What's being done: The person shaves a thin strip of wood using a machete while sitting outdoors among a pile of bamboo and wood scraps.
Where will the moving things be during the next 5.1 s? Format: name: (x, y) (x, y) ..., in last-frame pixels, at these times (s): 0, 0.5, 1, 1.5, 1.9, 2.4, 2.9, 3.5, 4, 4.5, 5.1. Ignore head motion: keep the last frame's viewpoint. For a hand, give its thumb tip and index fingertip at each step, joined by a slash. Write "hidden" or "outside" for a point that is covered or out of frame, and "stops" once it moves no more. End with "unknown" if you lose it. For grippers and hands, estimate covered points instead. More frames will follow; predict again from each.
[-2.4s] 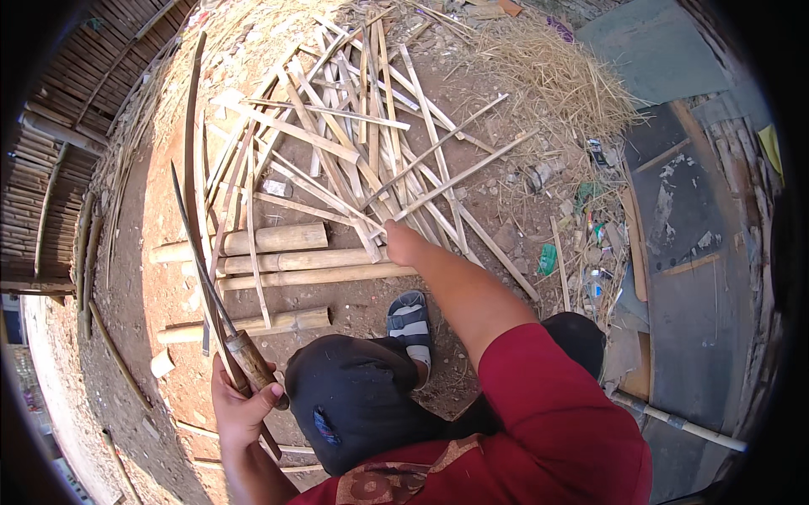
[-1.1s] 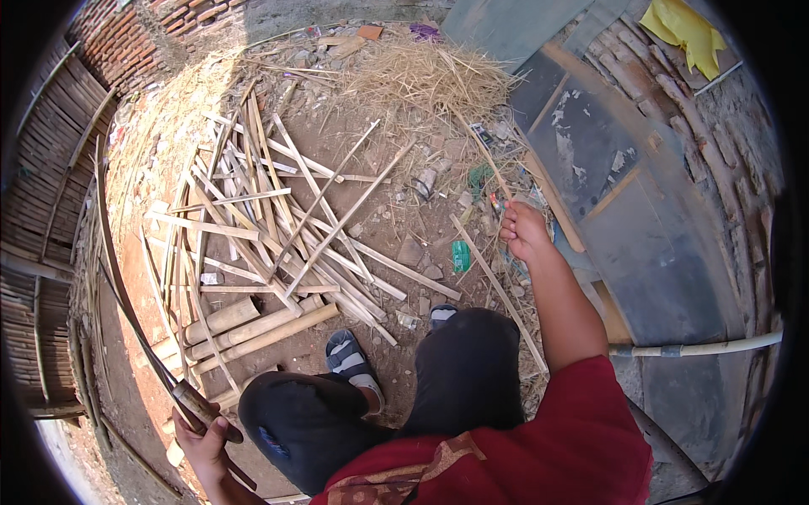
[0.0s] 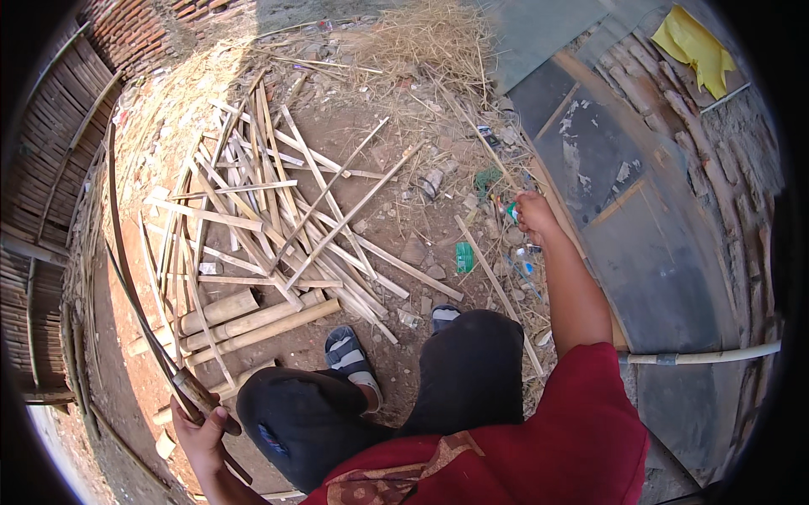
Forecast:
machete with wooden handle: (159, 352) (150, 352) (156, 350) (154, 349) (164, 337) (161, 350) (165, 349) (245, 262) (305, 247) (327, 233) (387, 196)
long bamboo strip: (133, 297) (122, 296) (129, 291) (124, 284) (136, 269) (132, 280) (140, 288) (231, 257) (289, 228) (303, 219) (355, 184)
thin bamboo sliver: (480, 136) (472, 49) (509, 178) (519, 226) (534, 269) (533, 238) (544, 245) (552, 69) (508, 88) (466, 93) (466, 93)
left hand: (222, 410)/(192, 385) (213, 410)/(183, 387) (217, 408)/(187, 385) (217, 410)/(192, 389) (226, 402)/(196, 374) (233, 419)/(199, 386) (234, 413)/(201, 383) (296, 349)/(268, 320) (335, 329)/(309, 302) (368, 313)/(334, 286) (420, 310)/(381, 288)
right hand: (516, 194)/(514, 196) (489, 108)/(486, 112) (530, 253)/(526, 259) (529, 308)/(527, 311) (574, 387)/(573, 388) (566, 307)/(563, 313) (576, 330)/(571, 334) (577, 136)/(573, 142) (524, 142)/(516, 148) (382, 268)/(377, 279) (390, 288)/(392, 274)

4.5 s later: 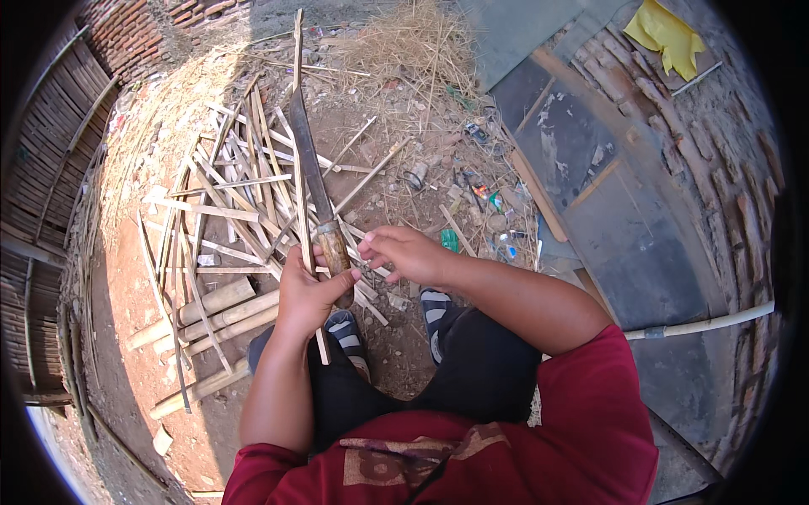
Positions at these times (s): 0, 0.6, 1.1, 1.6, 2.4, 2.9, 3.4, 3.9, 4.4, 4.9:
machete with wooden handle: (321, 202) (372, 166) (392, 162) (308, 245) (322, 238) (365, 174) (319, 247) (351, 171) (355, 171) (348, 181)
long bamboo strip: (301, 189) (346, 153) (287, 203) (276, 250) (285, 242) (300, 223) (304, 234) (308, 231) (304, 221) (303, 221)
left hand: (357, 272)/(326, 250) (402, 264)/(368, 245) (293, 348)/(300, 351) (291, 385)/(294, 389) (294, 379)/(291, 388) stops
right hand: (369, 232)/(365, 246) (375, 245)/(378, 237) (439, 240)/(443, 210) (393, 282)/(390, 247) (392, 264)/(393, 236) (418, 222)/(424, 200) (399, 256)/(398, 230) (401, 234)/(402, 213) (411, 231)/(406, 207) (414, 235)/(410, 211)

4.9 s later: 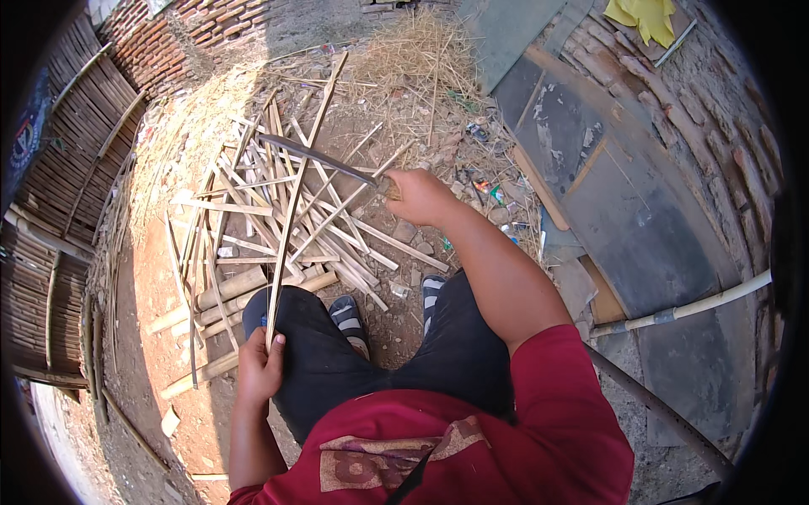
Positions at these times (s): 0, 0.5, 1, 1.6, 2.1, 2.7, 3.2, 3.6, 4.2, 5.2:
machete with wooden handle: (332, 163) (325, 177) (322, 183) (298, 267) (302, 271) (308, 228) (301, 257) (300, 268) (295, 269) (302, 242)
long bamboo strip: (295, 196) (299, 200) (301, 203) (309, 206) (315, 205) (314, 206) (315, 202) (308, 202) (318, 201) (311, 200)
right hand: (391, 207)/(388, 187) (387, 212)/(385, 196) (387, 215)/(383, 198) (374, 250)/(362, 225) (375, 247)/(362, 228) (381, 229)/(370, 208) (376, 242)/(369, 224) stops

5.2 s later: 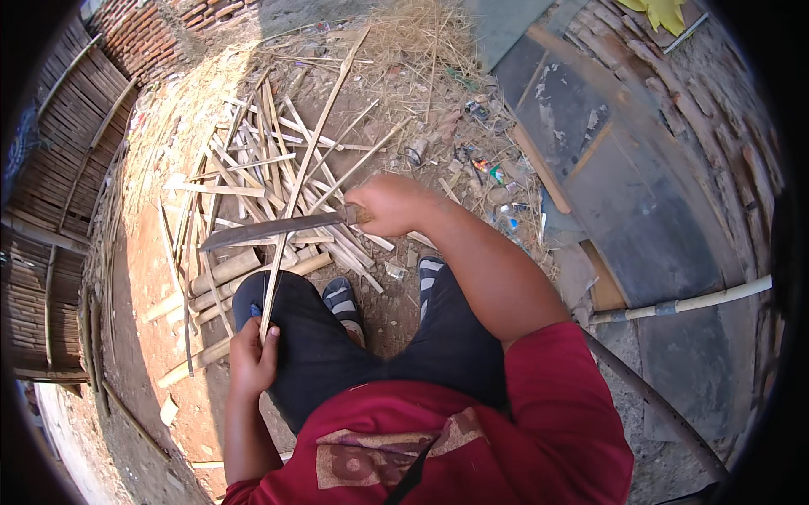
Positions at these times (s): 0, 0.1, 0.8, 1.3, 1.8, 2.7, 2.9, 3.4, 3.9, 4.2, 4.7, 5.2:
machete with wooden handle: (291, 225) (339, 122) (297, 213) (294, 220) (328, 153) (332, 131) (289, 259) (284, 262) (286, 248) (298, 195) (294, 207) (288, 223)
long bamboo strip: (300, 181) (291, 181) (295, 186) (299, 188) (303, 186) (299, 186) (305, 189) (309, 190) (304, 190) (299, 190) (299, 195) (295, 199)
right hand: (365, 225)/(360, 208) (380, 178)/(383, 159) (372, 218)/(367, 198) (369, 223)/(366, 204) (392, 187)/(390, 164) (383, 183)/(378, 161) (362, 237)/(351, 215) (358, 238)/(348, 215) (359, 235)/(350, 209) (364, 216)/(359, 189) (363, 223)/(360, 202) (358, 231)/(352, 204)

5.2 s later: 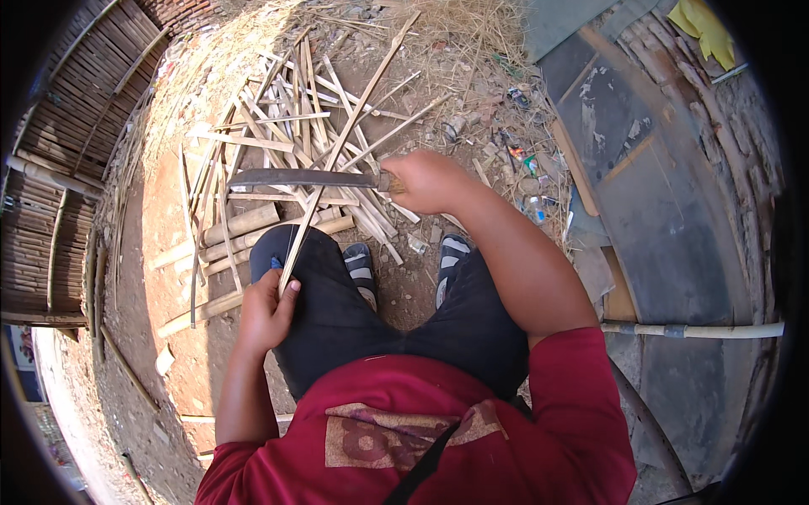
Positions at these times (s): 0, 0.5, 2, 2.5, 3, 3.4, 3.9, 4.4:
machete with wooden handle: (322, 178) (311, 196) (312, 214) (312, 155) (374, 73) (380, 128) (363, 150) (359, 144)
long bamboo strip: (334, 154) (324, 170) (338, 173) (339, 147) (324, 83) (361, 76) (345, 104) (335, 108)
left hand: (296, 283)/(289, 287) (295, 284)/(290, 284) (294, 292)/(289, 292) (285, 287)/(282, 290) (320, 205)/(314, 194) (343, 204)/(334, 171) (343, 211)/(333, 184) (337, 208)/(326, 180)
right hand: (395, 196)/(392, 167) (392, 197)/(391, 170) (395, 194)/(390, 166) (395, 169)/(394, 152) (336, 128)/(337, 138) (346, 159)/(347, 181) (540, 334)/(541, 336) (527, 334)/(538, 317)

